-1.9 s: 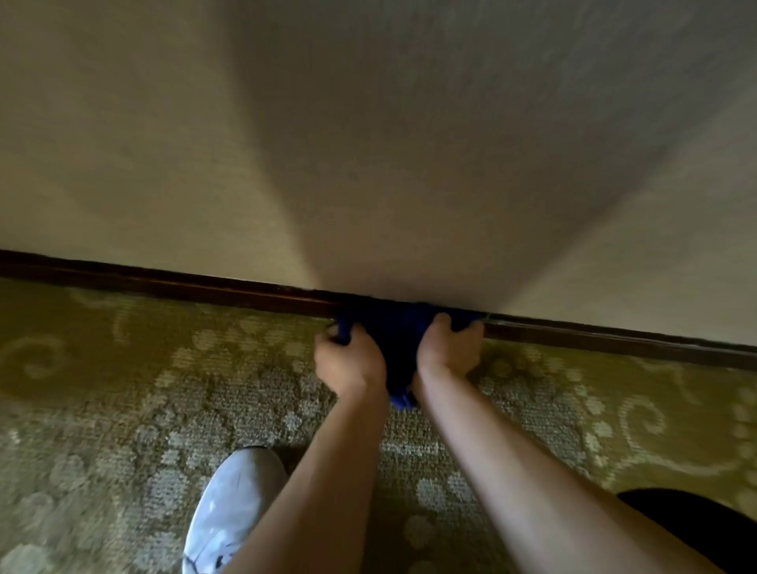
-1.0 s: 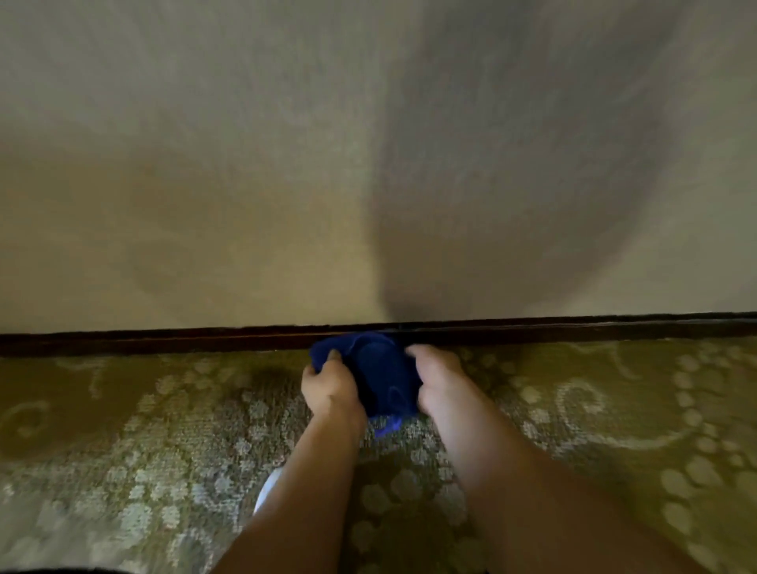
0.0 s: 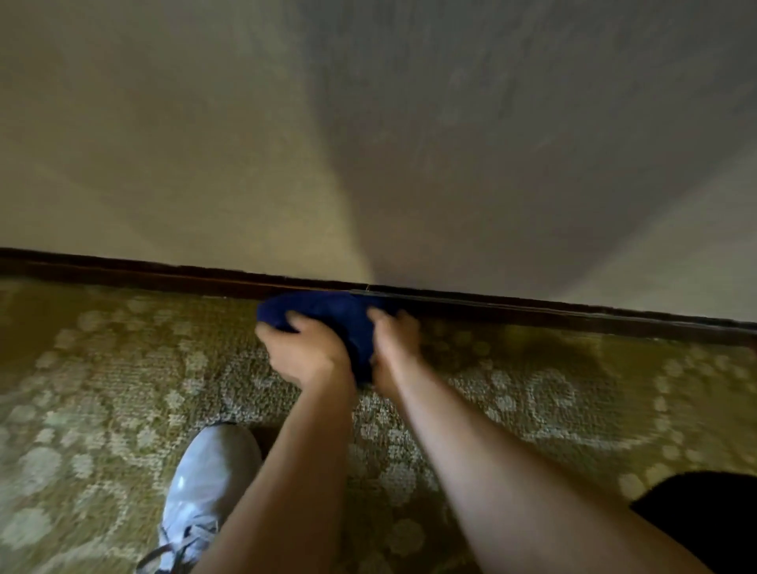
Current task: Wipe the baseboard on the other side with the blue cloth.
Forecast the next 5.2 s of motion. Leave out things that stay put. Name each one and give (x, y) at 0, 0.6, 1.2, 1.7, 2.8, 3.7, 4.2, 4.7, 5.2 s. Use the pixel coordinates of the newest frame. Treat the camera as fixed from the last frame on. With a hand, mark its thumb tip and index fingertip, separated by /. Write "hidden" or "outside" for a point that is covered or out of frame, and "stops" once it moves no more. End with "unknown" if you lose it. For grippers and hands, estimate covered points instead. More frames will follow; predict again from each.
blue cloth: (339, 322) (373, 315) (366, 327) (380, 324) (328, 338) (453, 330) (454, 330) (454, 347) (522, 331)
left hand: (286, 313)/(276, 317) (337, 305)/(342, 307) (342, 316)/(336, 317) (367, 318)/(359, 305) (300, 337)/(298, 341) (417, 307)/(409, 300) (406, 317)/(389, 326) (417, 329)/(399, 330) (500, 312)/(478, 310)
right hand: (370, 316)/(379, 312) (401, 317)/(403, 313) (381, 324)/(377, 316) (394, 320)/(392, 311) (353, 298)/(364, 289) (483, 313)/(476, 308) (487, 324)/(480, 314) (481, 326)/(481, 322) (531, 327)/(517, 331)

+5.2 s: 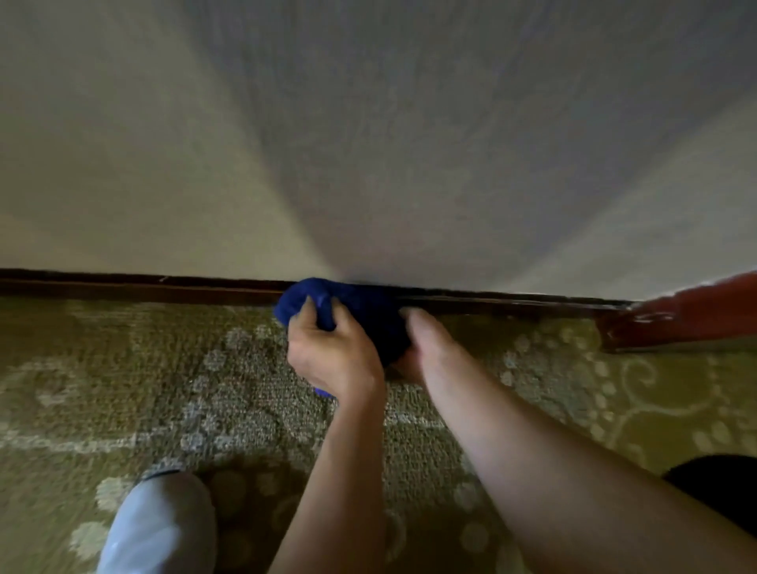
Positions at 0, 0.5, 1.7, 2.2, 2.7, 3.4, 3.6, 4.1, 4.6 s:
blue cloth: (364, 316) (401, 316) (429, 330) (437, 323) (422, 317) (322, 356) (395, 357) (508, 314) (569, 310)
left hand: (325, 300)/(310, 298) (387, 303)/(381, 301) (413, 322)/(404, 304) (408, 331)/(406, 327) (394, 330)/(392, 323) (285, 358)/(274, 359) (357, 336)/(339, 352) (496, 299)/(486, 299) (550, 321)/(532, 316)
right hand: (379, 310)/(373, 314) (410, 307)/(398, 304) (450, 316)/(447, 304) (467, 298)/(476, 292) (473, 283)/(489, 280) (346, 314)/(358, 299) (429, 314)/(421, 312) (533, 300)/(527, 297) (628, 295)/(623, 297)

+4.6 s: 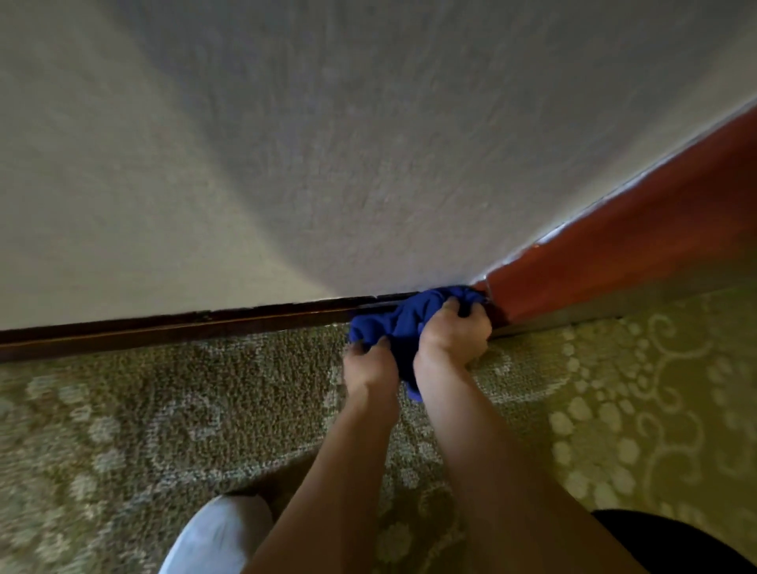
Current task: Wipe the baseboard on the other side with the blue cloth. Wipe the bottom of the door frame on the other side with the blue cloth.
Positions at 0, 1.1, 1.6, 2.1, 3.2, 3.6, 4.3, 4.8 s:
blue cloth: (408, 327) (364, 346) (343, 364) (449, 338) (455, 358) (483, 357) (494, 387) (517, 400)
left hand: (385, 343)/(375, 339) (328, 345)/(324, 341) (322, 341)/(303, 345) (453, 328)/(435, 314) (448, 331)/(440, 327) (465, 333)/(444, 337) (461, 369)/(448, 396) (504, 393)/(477, 395)
right hand: (462, 300)/(467, 302) (404, 304)/(415, 304) (386, 341)/(391, 339) (487, 383)/(466, 366) (469, 376)/(470, 369) (535, 351)/(522, 348) (511, 363)/(501, 373) (550, 359)/(535, 367)

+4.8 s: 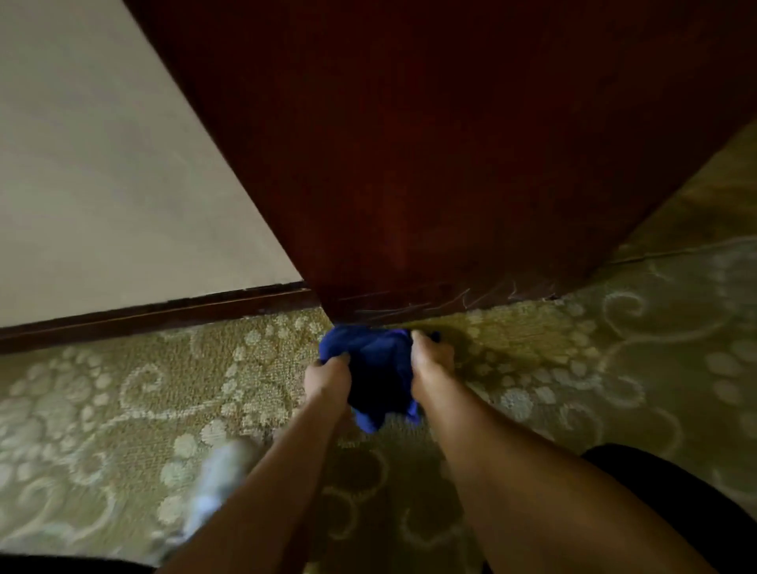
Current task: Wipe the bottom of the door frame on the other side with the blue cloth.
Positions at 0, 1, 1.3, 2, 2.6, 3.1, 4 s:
blue cloth: (376, 369) (370, 328) (391, 348) (402, 330) (444, 340) (464, 271) (488, 282)
left hand: (347, 358)/(338, 363) (337, 309)/(346, 308) (363, 329)/(368, 322) (373, 319)/(377, 317) (419, 322)/(410, 326) (427, 259)/(442, 272) (455, 274)/(463, 277)
right hand: (413, 333)/(415, 344) (393, 297)/(395, 297) (410, 323)/(426, 315) (423, 313)/(435, 304) (468, 312)/(480, 302) (513, 253)/(542, 239) (532, 250)/(546, 240)

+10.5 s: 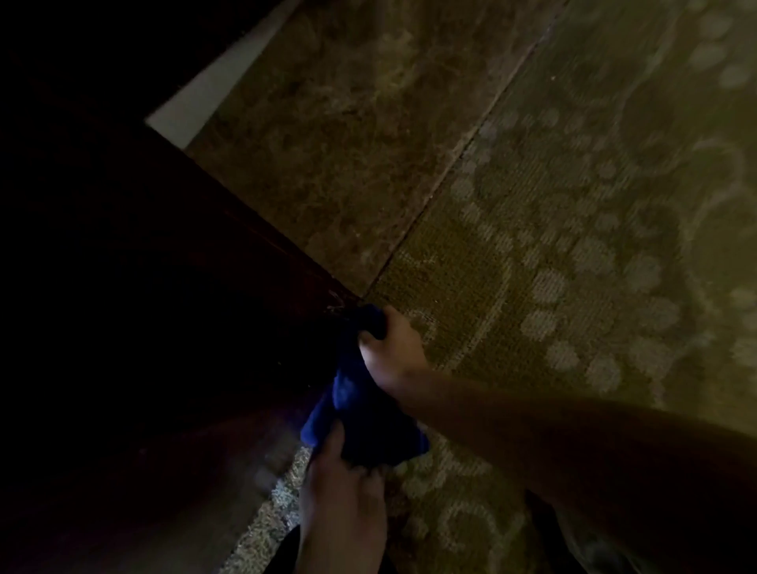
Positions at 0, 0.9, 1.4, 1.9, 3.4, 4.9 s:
blue cloth: (363, 408) (371, 362) (371, 352) (334, 378) hidden outside
left hand: (342, 417)/(359, 399) (351, 379)/(359, 364) (339, 355)/(348, 349) (305, 381)/(321, 356) unknown
right hand: (354, 328)/(358, 316) (355, 295)/(355, 287) (354, 285)/(353, 273) (325, 287)/(332, 273) unknown

